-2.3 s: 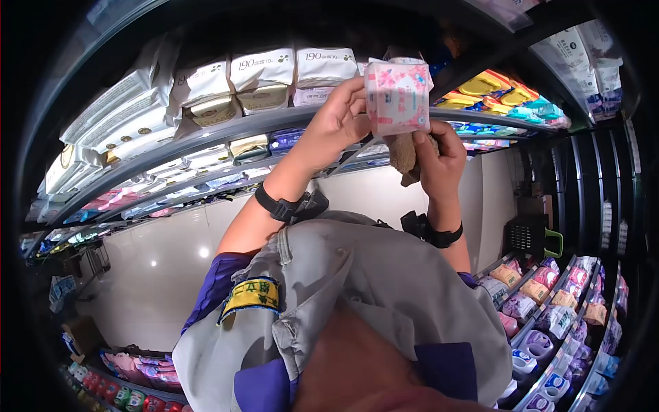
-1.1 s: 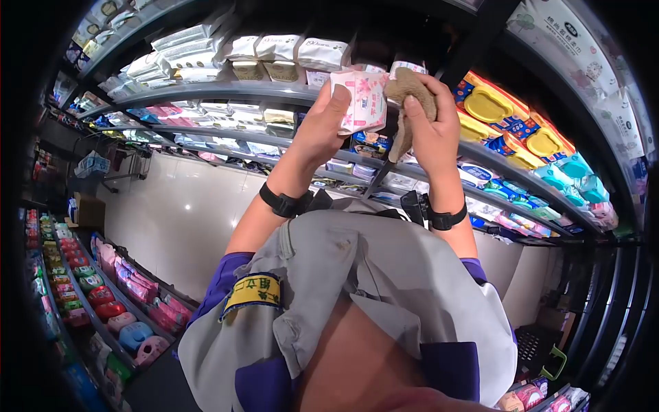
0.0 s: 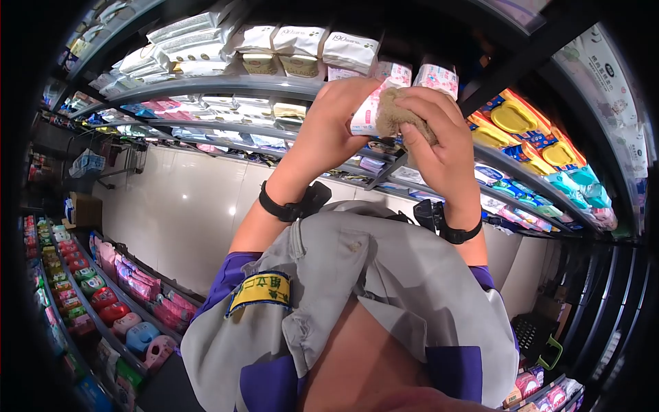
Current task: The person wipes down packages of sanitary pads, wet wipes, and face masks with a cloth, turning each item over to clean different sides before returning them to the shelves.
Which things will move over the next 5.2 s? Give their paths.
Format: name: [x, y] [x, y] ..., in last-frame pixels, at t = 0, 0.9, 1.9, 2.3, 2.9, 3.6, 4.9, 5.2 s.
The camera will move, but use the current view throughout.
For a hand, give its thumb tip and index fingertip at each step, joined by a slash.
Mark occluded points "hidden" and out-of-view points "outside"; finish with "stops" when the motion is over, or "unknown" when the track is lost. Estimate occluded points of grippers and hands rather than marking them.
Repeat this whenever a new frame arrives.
tan cleaning cloth: [396, 113] [401, 109] [416, 147] [426, 116] [410, 123] [409, 119] [397, 124] [398, 123]
pink floral sanitary pad pack: [371, 109] [369, 98] [416, 91] [418, 64] [401, 71] [402, 67] [408, 81] [404, 75]
left hand: [370, 127]/[383, 82] [360, 117]/[362, 82] [406, 107]/[395, 74] [408, 89]/[398, 55] [388, 107]/[393, 72] [394, 98]/[401, 75] [402, 78]/[426, 56] [405, 78]/[418, 53]
right hand: [406, 123]/[404, 100] [407, 125]/[404, 103] [401, 135]/[416, 108] [414, 101]/[430, 78] [395, 116]/[424, 78] [392, 107]/[417, 79] [396, 119]/[417, 89] [392, 120]/[415, 82]

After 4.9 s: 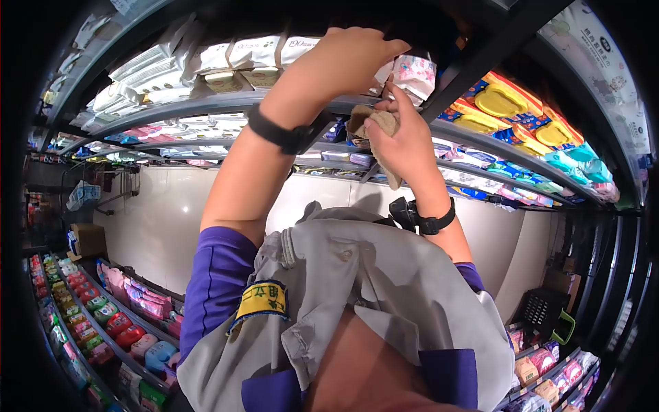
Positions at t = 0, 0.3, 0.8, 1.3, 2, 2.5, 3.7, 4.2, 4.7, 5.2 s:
tan cleaning cloth: [371, 126] [372, 124] [396, 131] [423, 141] [425, 155] [480, 157] [451, 138] [457, 146] [454, 157] [411, 129]
pink floral sanitary pad pack: [381, 74] [378, 68] [373, 64] [367, 61] stops
pink floral sanitary pad pack: [414, 74] [414, 74] [422, 73] [435, 88] [422, 121] [445, 156] [410, 152] [414, 137] [408, 98] [423, 73]
left hand: [370, 75]/[394, 46] [375, 73]/[385, 44] [405, 92]/[403, 65] [412, 98]/[444, 64] [405, 149]/[423, 111] [423, 161]/[458, 153] [414, 173]/[396, 115] [409, 145]/[413, 110] [413, 124]/[389, 72] [413, 83]/[416, 52]
right hand: [369, 121]/[389, 84] [366, 121]/[386, 76] [397, 130]/[427, 94] [413, 138]/[437, 109] [423, 168]/[433, 149] [477, 157]/[482, 140] [454, 133]/[457, 119] [455, 148]/[465, 129] [450, 159]/[463, 130] [409, 132]/[432, 93]

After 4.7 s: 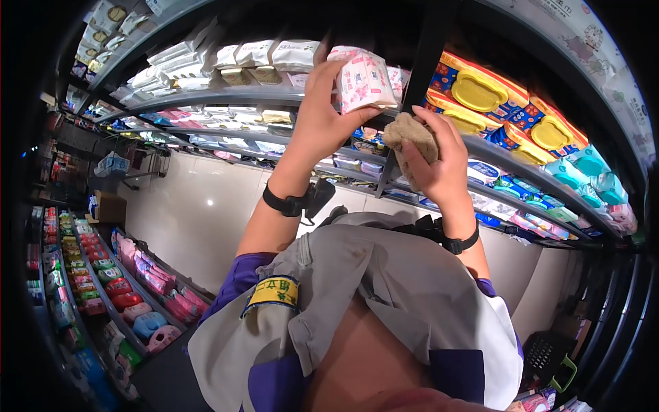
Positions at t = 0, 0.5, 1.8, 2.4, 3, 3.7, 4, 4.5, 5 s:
tan cleaning cloth: [410, 137] [379, 118] [385, 134] [344, 152] [333, 153] [331, 173] [329, 137] [233, 134] [207, 124]
pink floral sanitary pad pack: [364, 83] [394, 66] [383, 70] stops
dark blue sanitary pad pack: [312, 123] [312, 123] [312, 123] [322, 124] [339, 123] [318, 146] [316, 140] [263, 141] [237, 143]
left hand: [373, 108]/[348, 62] [385, 76]/[389, 49] [338, 120]/[340, 110] [290, 127]/[285, 109] [297, 119]/[294, 112] [286, 144]/[293, 134] [284, 144]/[295, 127] [222, 147]/[244, 121] [196, 115]/[216, 113]
right hand: [408, 141]/[416, 108] [377, 120]/[402, 84] [380, 130]/[393, 103] [331, 134]/[351, 117] [328, 130]/[342, 123] [323, 158]/[334, 140] [333, 127]/[352, 122] [237, 146]/[232, 125] [212, 140]/[201, 118]

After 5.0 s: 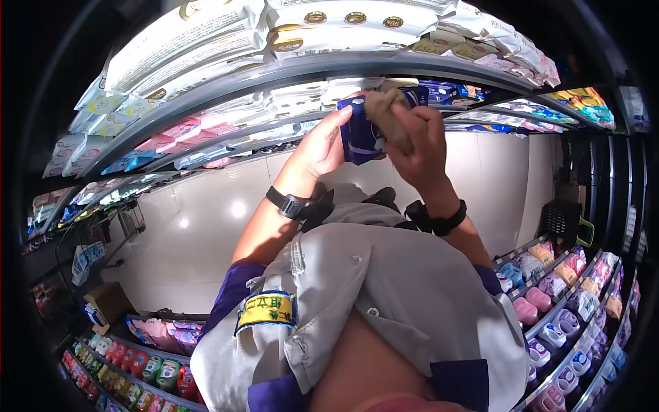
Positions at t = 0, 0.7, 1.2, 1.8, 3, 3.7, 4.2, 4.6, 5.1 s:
tan cleaning cloth: [386, 113] [396, 107] [351, 157] [404, 110] [391, 131] [464, 145] [481, 122] [486, 125] [461, 101]
dark blue sanitary pad pack: [364, 130] [349, 134] [350, 125] [334, 135] [382, 120] [447, 108] [456, 122] [454, 105] [448, 92]
left hand: [346, 100]/[368, 91] [310, 107]/[345, 104] [299, 100]/[343, 106] [331, 160]/[327, 108] [368, 137]/[357, 89] [424, 110]/[429, 110] [441, 118]/[435, 113] [449, 99]/[444, 89] [460, 76]/[450, 62]
right hand: [393, 137]/[394, 106] [396, 125]/[404, 95] [367, 169]/[357, 159] [410, 133]/[419, 100] [398, 155]/[399, 131] [472, 153]/[473, 145] [487, 116]/[482, 103] [493, 118]/[483, 101] [465, 90]/[457, 86]

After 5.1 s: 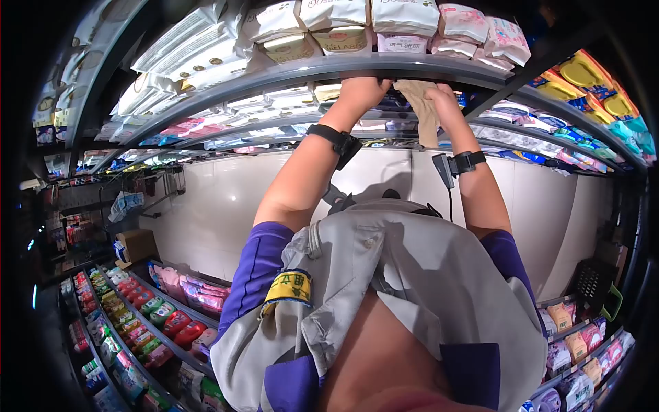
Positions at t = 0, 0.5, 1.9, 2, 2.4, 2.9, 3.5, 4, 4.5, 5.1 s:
tan cleaning cloth: [421, 106] [422, 108] [320, 123] [318, 122] [322, 123] [319, 144] [324, 124] [328, 117] [291, 118] [315, 109]
white and gold sanitary pad pack: [292, 97] [292, 97] [292, 97] [292, 97] [293, 98] [290, 108] [309, 127] [294, 126] [278, 127] [273, 124]
left hand: [394, 73]/[384, 59] [373, 89]/[372, 70] [277, 105]/[259, 93] [278, 100]/[267, 91] [280, 113]/[267, 102] [276, 120]/[263, 105] [300, 138]/[300, 106] [289, 146]/[276, 95] [273, 147]/[261, 103] [261, 145]/[247, 105]
right hand: [425, 92]/[417, 88] [424, 93]/[419, 92] [311, 111]/[316, 82] [311, 112]/[314, 85] [319, 114]/[323, 92] [324, 138]/[317, 116] [337, 133]/[321, 115] [339, 128]/[328, 103] [306, 129]/[290, 104] [325, 122]/[317, 92]

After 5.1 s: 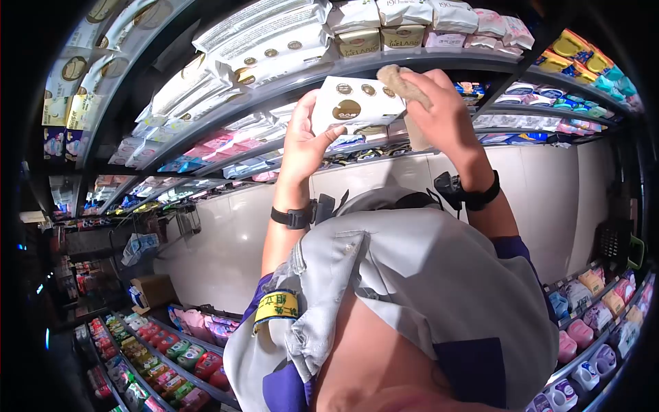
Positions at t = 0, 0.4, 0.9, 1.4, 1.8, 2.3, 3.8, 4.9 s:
tan cleaning cloth: [403, 88] [358, 86] [345, 103] [392, 82] [377, 94] [352, 111] [400, 97] [371, 140]
white and gold sanitary pad pack: [357, 105] [351, 107] [358, 91] [347, 107] [351, 105] [353, 97] [347, 98] [334, 111]
left hand: [345, 126]/[328, 89] [354, 124]/[339, 84] [345, 114]/[330, 91] [332, 112]/[333, 92] [322, 95]/[344, 96] [330, 96]/[355, 93] [311, 93]/[343, 90] [324, 109]/[323, 107]
right hand: [412, 99]/[405, 73] [381, 107]/[361, 77] [365, 125]/[347, 97] [394, 87]/[390, 60] [395, 107]/[376, 82] [369, 128]/[349, 111] [418, 109]/[397, 93] [369, 132]/[364, 111]

